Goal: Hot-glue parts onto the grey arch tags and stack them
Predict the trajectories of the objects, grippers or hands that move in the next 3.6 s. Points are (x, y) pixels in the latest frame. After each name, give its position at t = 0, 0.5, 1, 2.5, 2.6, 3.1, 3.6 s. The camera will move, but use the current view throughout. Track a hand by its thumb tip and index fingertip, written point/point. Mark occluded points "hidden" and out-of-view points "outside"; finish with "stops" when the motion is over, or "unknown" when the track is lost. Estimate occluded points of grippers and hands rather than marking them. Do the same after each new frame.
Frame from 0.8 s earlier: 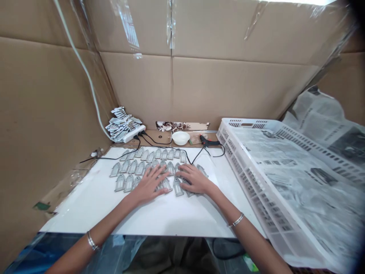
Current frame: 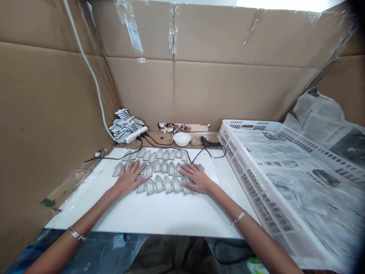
left hand: (145, 176)/(144, 163) (142, 164)/(139, 154) unknown
right hand: (183, 185)/(178, 172) (179, 172)/(177, 166) (184, 165)/(186, 170) stops

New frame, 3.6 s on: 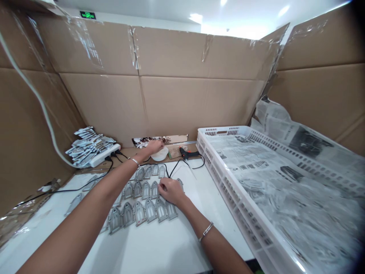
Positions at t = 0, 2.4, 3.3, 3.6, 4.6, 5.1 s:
stack of translucent plastic pieces: hidden (155, 165) (144, 195) (142, 198) (144, 197) (146, 194)
black power cord: (67, 190) (67, 190) (67, 190) (67, 191) (74, 177) (54, 190)
left hand: (164, 147)/(163, 147) (156, 160)/(155, 165) (135, 202)/(141, 197) (100, 178)/(101, 175) (84, 176)/(82, 174) (139, 183)/(141, 186)
right hand: (160, 186)/(163, 190) (155, 156)/(152, 156) (131, 197)/(137, 211) (131, 199)/(136, 212) (133, 198)/(137, 211) (136, 193)/(138, 204)

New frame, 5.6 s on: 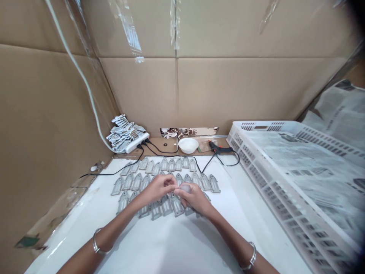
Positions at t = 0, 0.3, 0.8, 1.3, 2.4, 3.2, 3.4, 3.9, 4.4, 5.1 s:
translucent plastic piece: hidden (174, 182) (159, 173) (137, 165) (124, 170) stops
left hand: (180, 187)/(175, 190) (175, 177)/(170, 179) (162, 171)/(160, 173) (139, 163)/(137, 166) (127, 166)/(125, 168) (130, 165)/(128, 167) (128, 164)/(127, 165) (128, 165)/(126, 167) (127, 165)/(126, 167) (129, 167)/(127, 167)
right hand: (174, 190)/(182, 199) (180, 182)/(181, 190) stops

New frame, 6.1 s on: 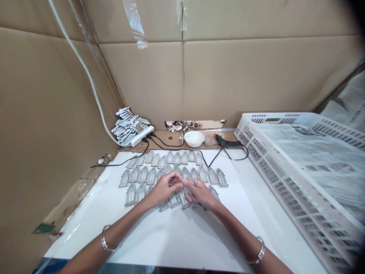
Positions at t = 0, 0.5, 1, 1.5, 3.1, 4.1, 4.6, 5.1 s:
stack of translucent plastic pieces: (189, 183) (186, 185) (187, 185) (185, 188) (186, 191) (185, 191) (186, 190) (187, 187)
translucent plastic piece: hidden (180, 183) (181, 182) (180, 183) (140, 160) stops
left hand: (185, 184)/(182, 184) (182, 180)/(180, 183) (182, 180)/(181, 180) (181, 183)/(180, 182) (139, 157)/(139, 158) unknown
right hand: (182, 179)/(183, 190) (182, 179)/(182, 189) (183, 178)/(184, 188) (182, 182)/(183, 191) (180, 187)/(180, 196) (181, 188)/(180, 196) (180, 187)/(180, 196) (181, 184)/(181, 193)

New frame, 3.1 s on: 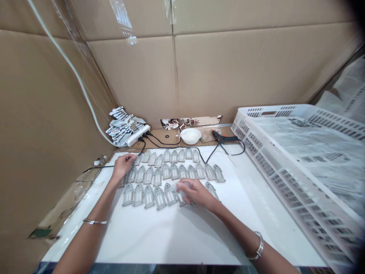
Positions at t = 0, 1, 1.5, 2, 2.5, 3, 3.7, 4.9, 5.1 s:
stack of translucent plastic pieces: (182, 188) (182, 188) (182, 188) (184, 184) (185, 182) (186, 182) (185, 184) (188, 181) (188, 181)
translucent plastic piece: hidden hidden hidden hidden hidden hidden (175, 180) (145, 156) (146, 156)
right hand: (177, 185)/(177, 193) (177, 185)/(177, 194) (177, 185)/(177, 193) (177, 182)/(178, 191) (179, 179)/(179, 188) (179, 178)/(180, 188) (178, 179)/(179, 188) (180, 179)/(182, 187) (180, 179)/(182, 187)

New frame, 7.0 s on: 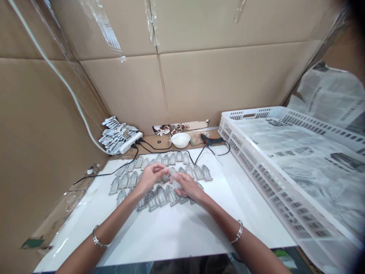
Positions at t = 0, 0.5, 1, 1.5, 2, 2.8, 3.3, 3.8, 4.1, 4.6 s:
translucent plastic piece: (172, 172) (145, 161) (145, 163) (144, 163) (144, 163) (145, 164) (145, 164) (144, 165) hidden hidden
translucent plastic piece: hidden hidden hidden hidden hidden hidden hidden (173, 176) (153, 163) (151, 165)
left hand: (169, 168)/(166, 170) (148, 157)/(146, 158) (147, 159)/(145, 160) (146, 161)/(145, 161) (146, 163)/(145, 161) (138, 170)/(143, 169) (149, 169)/(151, 166) (173, 173)/(170, 173) (154, 160)/(153, 160) (153, 161)/(150, 161)

